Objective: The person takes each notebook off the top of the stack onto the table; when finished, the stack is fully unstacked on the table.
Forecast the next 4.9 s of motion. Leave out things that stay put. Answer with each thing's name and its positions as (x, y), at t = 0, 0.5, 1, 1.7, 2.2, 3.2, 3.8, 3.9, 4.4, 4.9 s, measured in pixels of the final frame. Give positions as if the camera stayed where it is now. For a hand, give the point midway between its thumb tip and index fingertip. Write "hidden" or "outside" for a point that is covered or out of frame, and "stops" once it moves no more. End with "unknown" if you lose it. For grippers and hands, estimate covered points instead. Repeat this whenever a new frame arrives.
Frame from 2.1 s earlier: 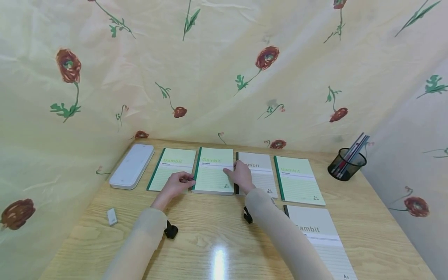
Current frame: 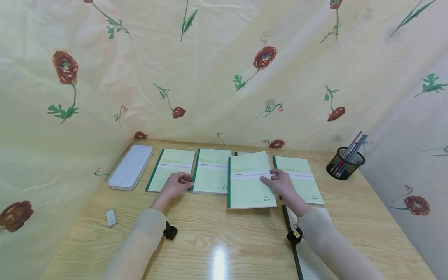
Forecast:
green Gambit notebook: (251, 180) (257, 195) (262, 212) (264, 232) (265, 235) (264, 237) stops
right hand: (272, 174) (280, 190) (286, 206) (286, 225) (288, 230) (287, 236) (288, 235) (289, 233) (281, 221) (270, 200)

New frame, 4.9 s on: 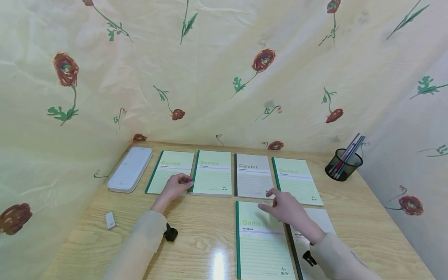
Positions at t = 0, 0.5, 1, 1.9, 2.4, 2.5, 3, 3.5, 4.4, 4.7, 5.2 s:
green Gambit notebook: (212, 172) (212, 172) (212, 172) (212, 172) (213, 172) (213, 172) (212, 172) (210, 172) (180, 180) (167, 191) (154, 219)
left hand: (200, 181) (200, 180) (200, 179) (201, 171) (206, 168) (206, 168) (207, 170) (201, 167) (172, 173) (159, 184) (146, 211)
right hand: (270, 201) (251, 191) (238, 189) stops

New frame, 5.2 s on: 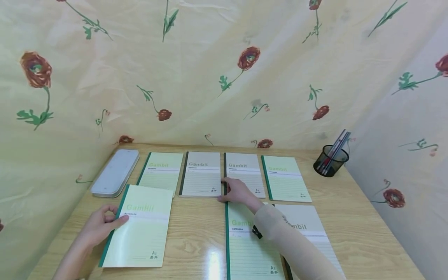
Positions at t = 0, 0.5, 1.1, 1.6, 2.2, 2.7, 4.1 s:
green Gambit notebook: (140, 224) (137, 237) stops
left hand: (131, 215) (129, 229) (129, 230) (129, 232) (131, 222) (161, 191) (195, 177)

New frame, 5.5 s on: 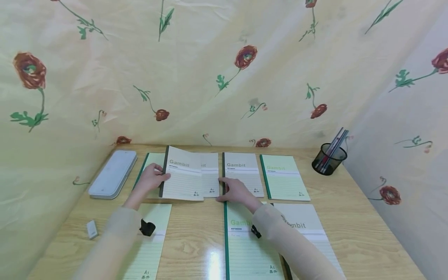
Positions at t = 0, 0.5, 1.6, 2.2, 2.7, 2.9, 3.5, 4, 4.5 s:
gray Gambit notebook: (183, 174) (174, 180) (184, 219) (190, 233) (194, 241) stops
left hand: (173, 173) (163, 180) (172, 219) (178, 233) (182, 241) stops

